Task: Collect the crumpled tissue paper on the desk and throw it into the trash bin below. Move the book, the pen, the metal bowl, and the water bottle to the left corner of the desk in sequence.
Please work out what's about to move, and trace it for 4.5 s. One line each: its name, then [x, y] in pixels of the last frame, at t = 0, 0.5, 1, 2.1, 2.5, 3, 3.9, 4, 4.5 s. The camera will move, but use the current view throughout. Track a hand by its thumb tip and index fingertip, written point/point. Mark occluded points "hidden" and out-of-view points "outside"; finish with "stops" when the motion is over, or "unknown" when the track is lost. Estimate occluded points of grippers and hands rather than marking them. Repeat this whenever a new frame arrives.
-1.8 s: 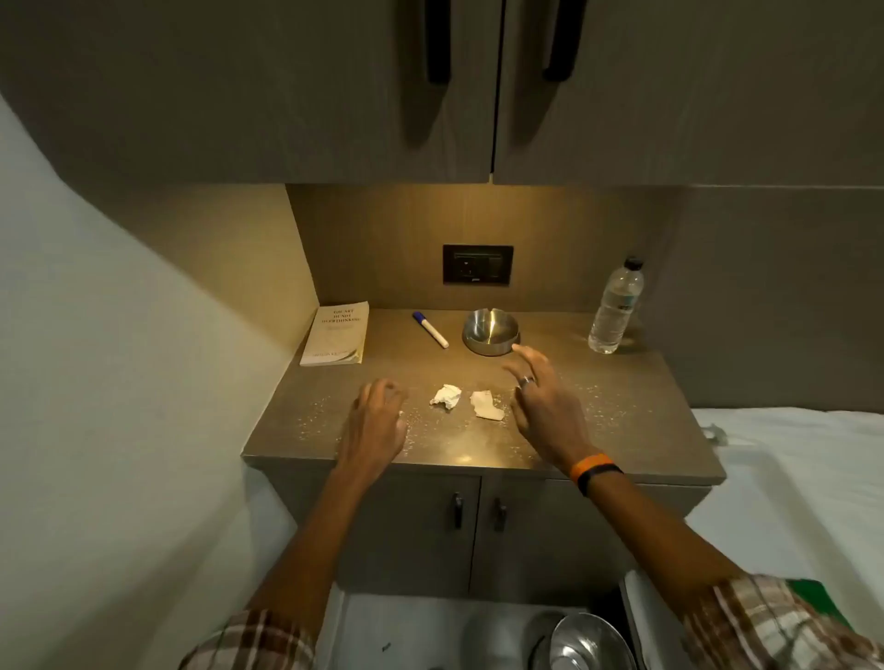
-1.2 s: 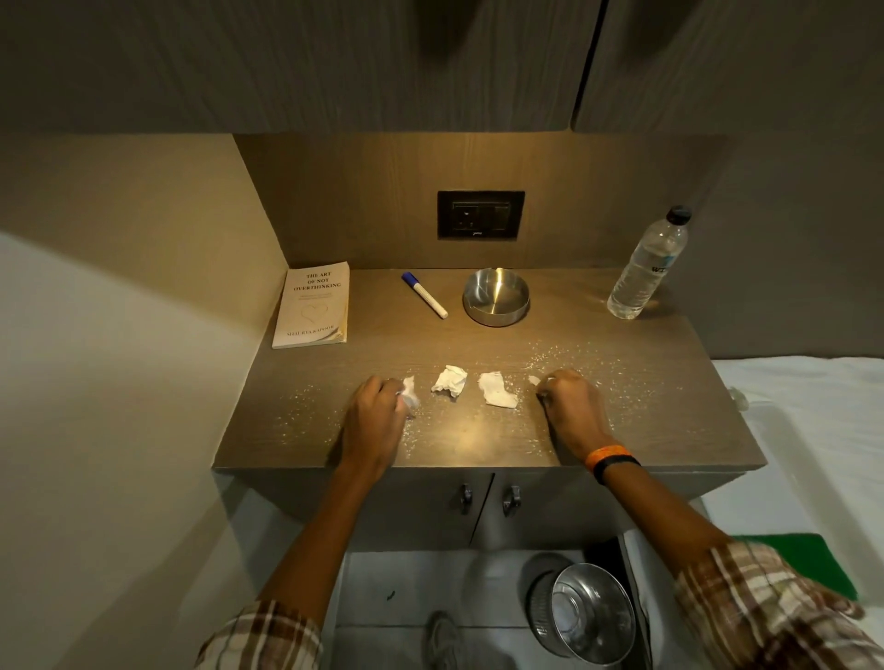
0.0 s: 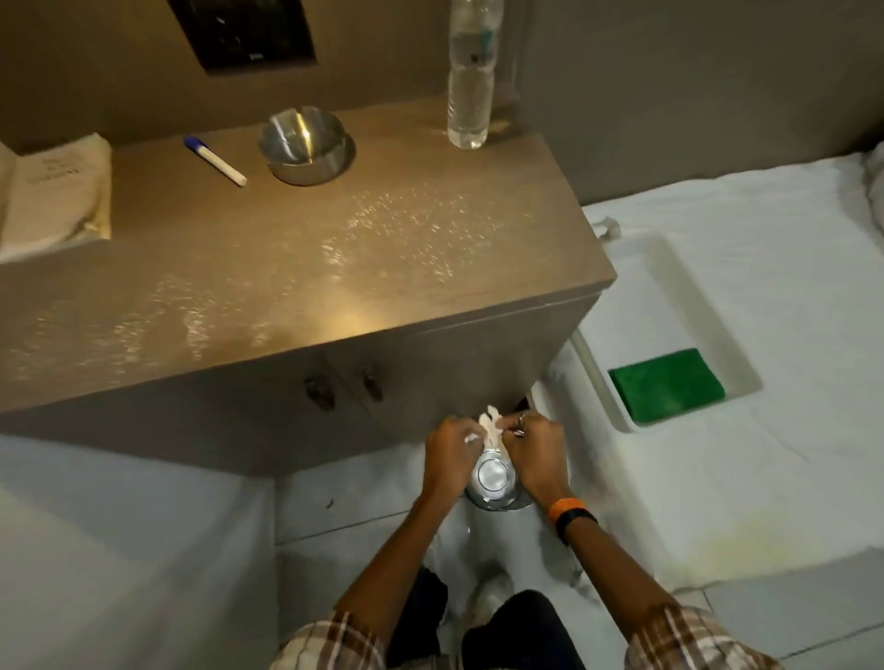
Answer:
crumpled white tissues: [490, 427] [498, 460] hidden hidden hidden hidden hidden hidden hidden
paperback book: [55, 198] [55, 198] [55, 198] [32, 186] [13, 183] [21, 205] stops
white marker pen with blue cap: [215, 160] [215, 160] [215, 160] [215, 160] [215, 160] [205, 153] [6, 176] [1, 180] outside
round metal bowl: [304, 145] [304, 145] [304, 145] [304, 145] [304, 145] [303, 143] [94, 168] [74, 175] [50, 159]
left hand: [477, 441]/[485, 441] [489, 470]/[490, 459] [501, 475]/[492, 430] [31, 253]/[28, 212] [37, 250]/[36, 214] [212, 162]/[213, 161] outside outside/[1, 197] [12, 219]/[1, 202]
right hand: [514, 437]/[499, 431] [519, 461]/[517, 457] [512, 463]/[515, 423] [70, 226]/[74, 218] [61, 232]/[65, 226] [303, 130]/[338, 115] [111, 165]/[99, 168] [82, 166]/[86, 178] [55, 182]/[68, 178]

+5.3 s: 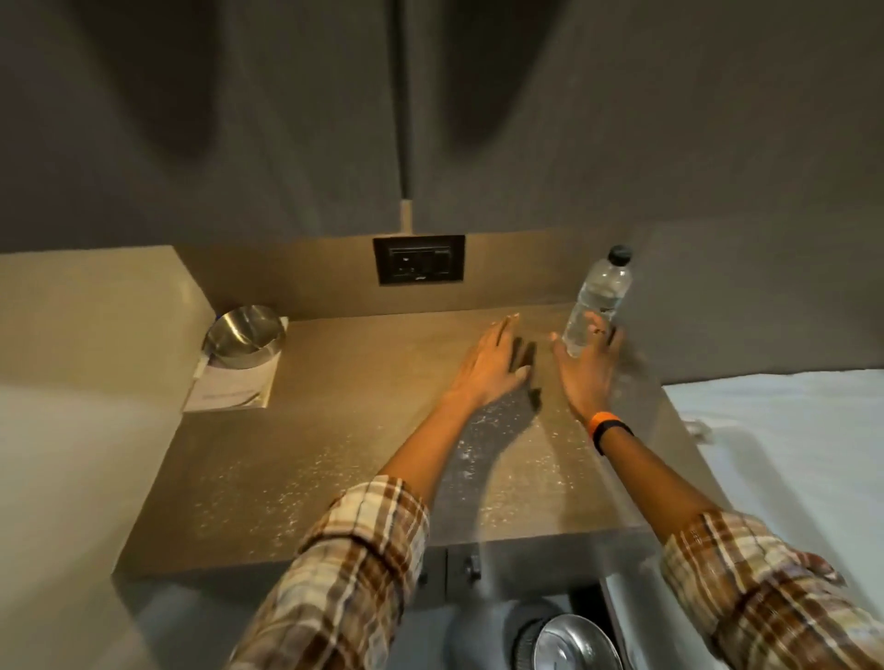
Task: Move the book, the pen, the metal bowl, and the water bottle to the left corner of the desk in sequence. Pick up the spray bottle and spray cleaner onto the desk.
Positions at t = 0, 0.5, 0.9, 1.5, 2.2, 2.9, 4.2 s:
clear water bottle with black cap: [598, 300] [556, 303] [340, 325] [296, 313] [289, 318] stops
clear spray bottle: [698, 434] [698, 434] [698, 434] [698, 434] [698, 434] [698, 434] [554, 550]
left hand: [532, 367]/[513, 314] [545, 334]/[536, 294] [326, 354]/[316, 327] [273, 336]/[262, 312] [534, 420]/[508, 373] [681, 431]/[651, 388] [396, 461]/[364, 422]
right hand: [561, 336]/[590, 319] [551, 330]/[557, 315] [337, 351]/[341, 316] [289, 337]/[301, 309] [538, 417]/[558, 380] [716, 436]/[739, 417] [498, 444]/[482, 474]

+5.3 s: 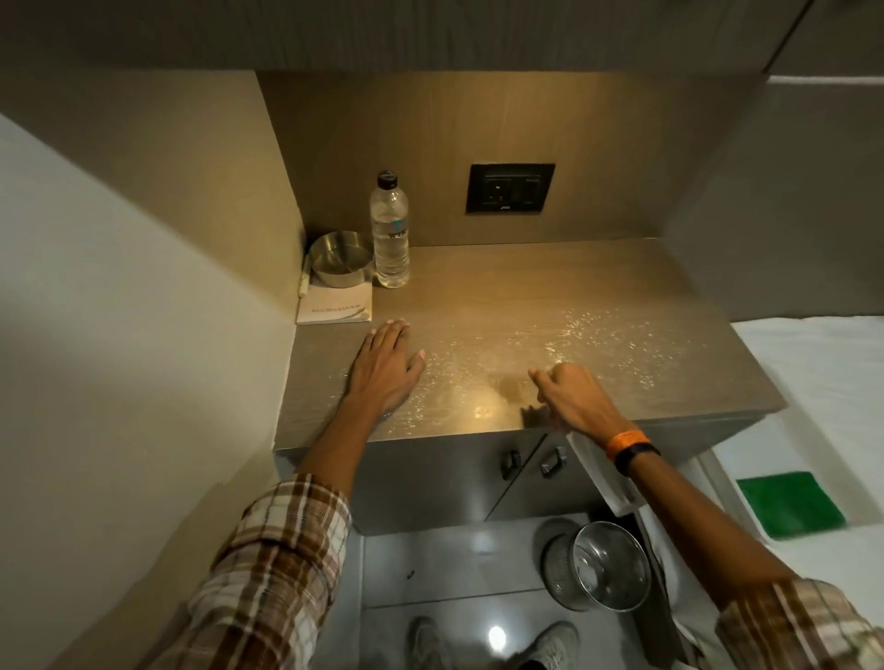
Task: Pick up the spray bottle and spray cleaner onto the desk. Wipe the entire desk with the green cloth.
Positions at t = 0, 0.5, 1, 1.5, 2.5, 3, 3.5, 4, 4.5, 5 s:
clear spray bottle: [597, 463] [615, 366] [703, 480] [769, 386] [728, 371] stops
green cloth: [790, 503] [790, 503] [790, 503] [790, 503] [790, 503] [790, 503] [780, 504] outside [793, 312] [755, 277]
left hand: [420, 351]/[405, 323] [484, 340]/[455, 307] [559, 333]/[530, 299] [647, 320]/[615, 287] [722, 323]/[681, 291] [859, 376]/[838, 341] [763, 494]/[752, 477] [853, 408]/[865, 409] [727, 311]/[715, 302] [709, 228]/[720, 219]
right hand: [536, 365]/[554, 405] [608, 275]/[603, 317] [687, 372]/[687, 420] [766, 300]/[750, 340] [737, 354]/[728, 355] [799, 405]/[802, 396] [801, 494]/[810, 485] outside [809, 270]/[809, 274] [784, 234]/[776, 229]

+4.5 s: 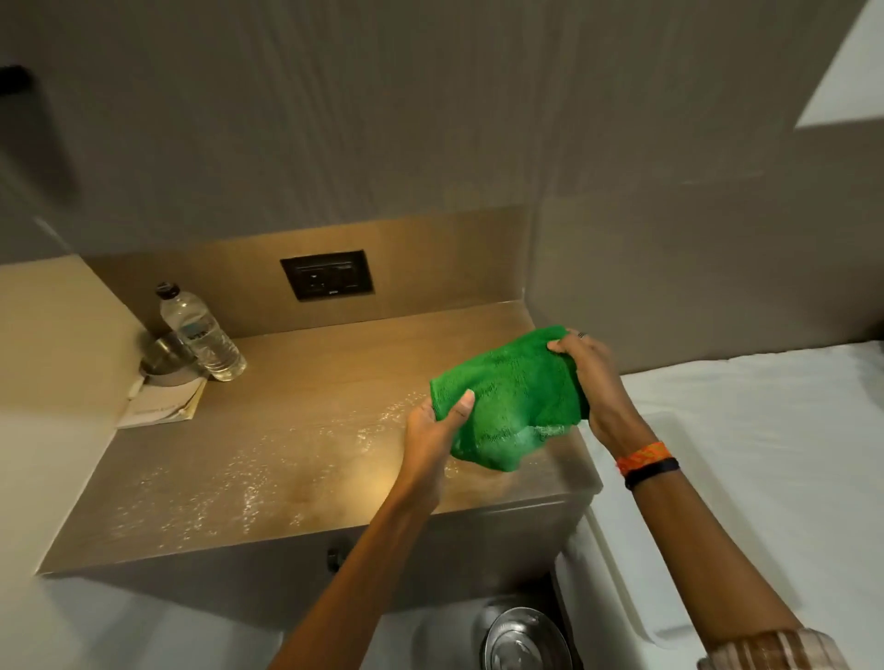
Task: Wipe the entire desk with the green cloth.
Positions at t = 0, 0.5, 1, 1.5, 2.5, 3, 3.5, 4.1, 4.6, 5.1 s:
green cloth: [508, 398] [430, 371] [433, 405] [492, 448] [431, 360] [522, 435] [379, 398] [336, 449] [323, 407] [297, 477]
left hand: [469, 395]/[469, 384] [408, 318]/[414, 308] [383, 370]/[360, 327] [432, 448]/[427, 431] [341, 384]/[328, 359] [342, 384]/[328, 359] [340, 385]/[328, 360] [336, 375]/[334, 359] [347, 380]/[336, 352] [331, 424]/[298, 410]
right hand: [545, 346]/[544, 351] [510, 311]/[505, 306] [488, 352]/[502, 330] [559, 420]/[559, 420] [414, 370]/[416, 338] [495, 421]/[534, 403] [350, 406]/[372, 370] [321, 433]/[338, 400] [400, 426]/[437, 398] [388, 427]/[430, 395]

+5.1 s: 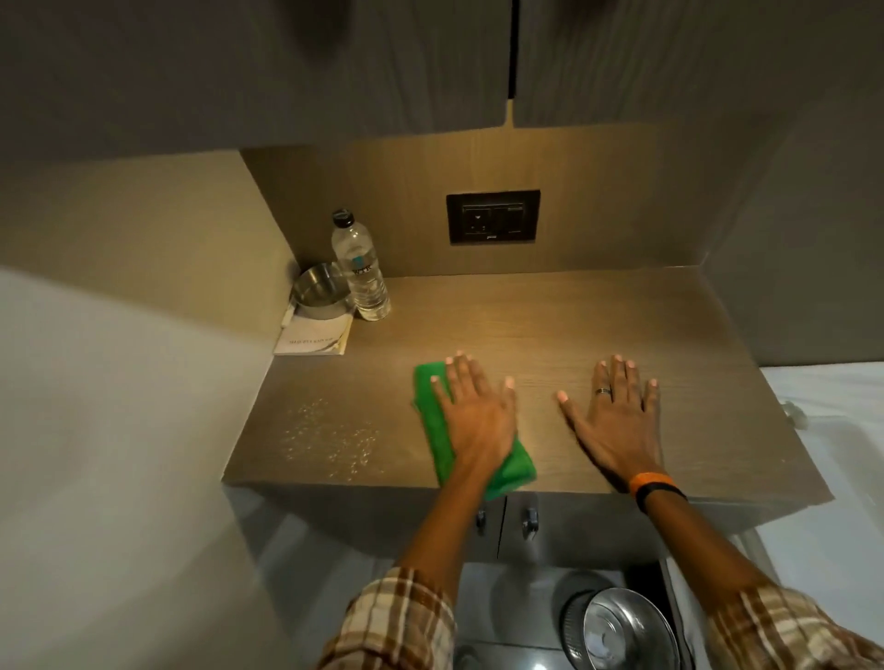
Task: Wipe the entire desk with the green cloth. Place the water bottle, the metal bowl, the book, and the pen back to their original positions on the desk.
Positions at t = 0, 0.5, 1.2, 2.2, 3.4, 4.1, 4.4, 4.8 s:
green cloth: [470, 428] [395, 441] [236, 423] [215, 500] outside outside stops
left hand: [504, 379]/[462, 359] [379, 403]/[375, 368] [271, 418]/[268, 392] [313, 423]/[273, 415] [788, 558]/[775, 519] [832, 609]/[835, 586] [861, 601]/[851, 552] outside
right hand: [569, 391]/[608, 363] [429, 425]/[457, 398] [285, 420]/[287, 381] [338, 453]/[349, 424] outside outside [881, 594]/outside outside

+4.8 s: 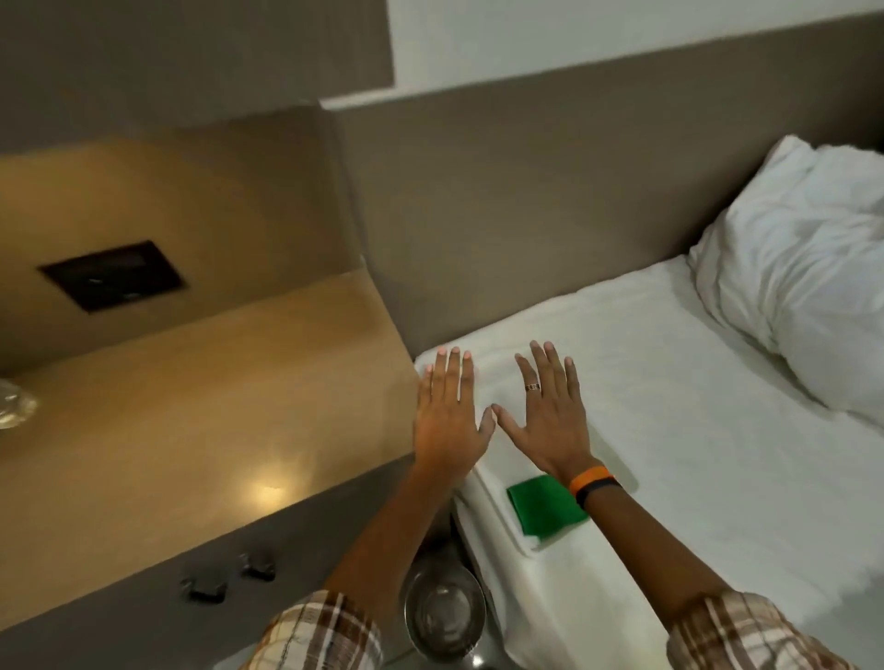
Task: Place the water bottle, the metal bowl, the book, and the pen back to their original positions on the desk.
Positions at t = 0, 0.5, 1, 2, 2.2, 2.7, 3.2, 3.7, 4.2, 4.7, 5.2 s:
round metal bowl: outside outside outside outside outside outside outside outside [101, 374] [169, 349] [144, 354]
clear water bottle with black cap: [12, 403] [12, 403] [12, 403] [296, 289] [316, 277] [322, 268] [332, 275] stops
left hand: [492, 404]/[461, 356] [179, 436]/[118, 400] outside [287, 305]/[270, 287] [307, 297]/[291, 279] [304, 290]/[283, 273] outside outside [123, 417]/[107, 406] [197, 385]/[186, 376] [44, 405]/[13, 379]
right hand: [496, 402]/[525, 356] [185, 427]/[223, 357] outside [295, 301]/[303, 285] [312, 290]/[317, 273] [324, 287]/[338, 270] [52, 429]/[53, 409] outside [129, 405]/[135, 398] [200, 372]/[197, 372] [65, 418]/[63, 397]

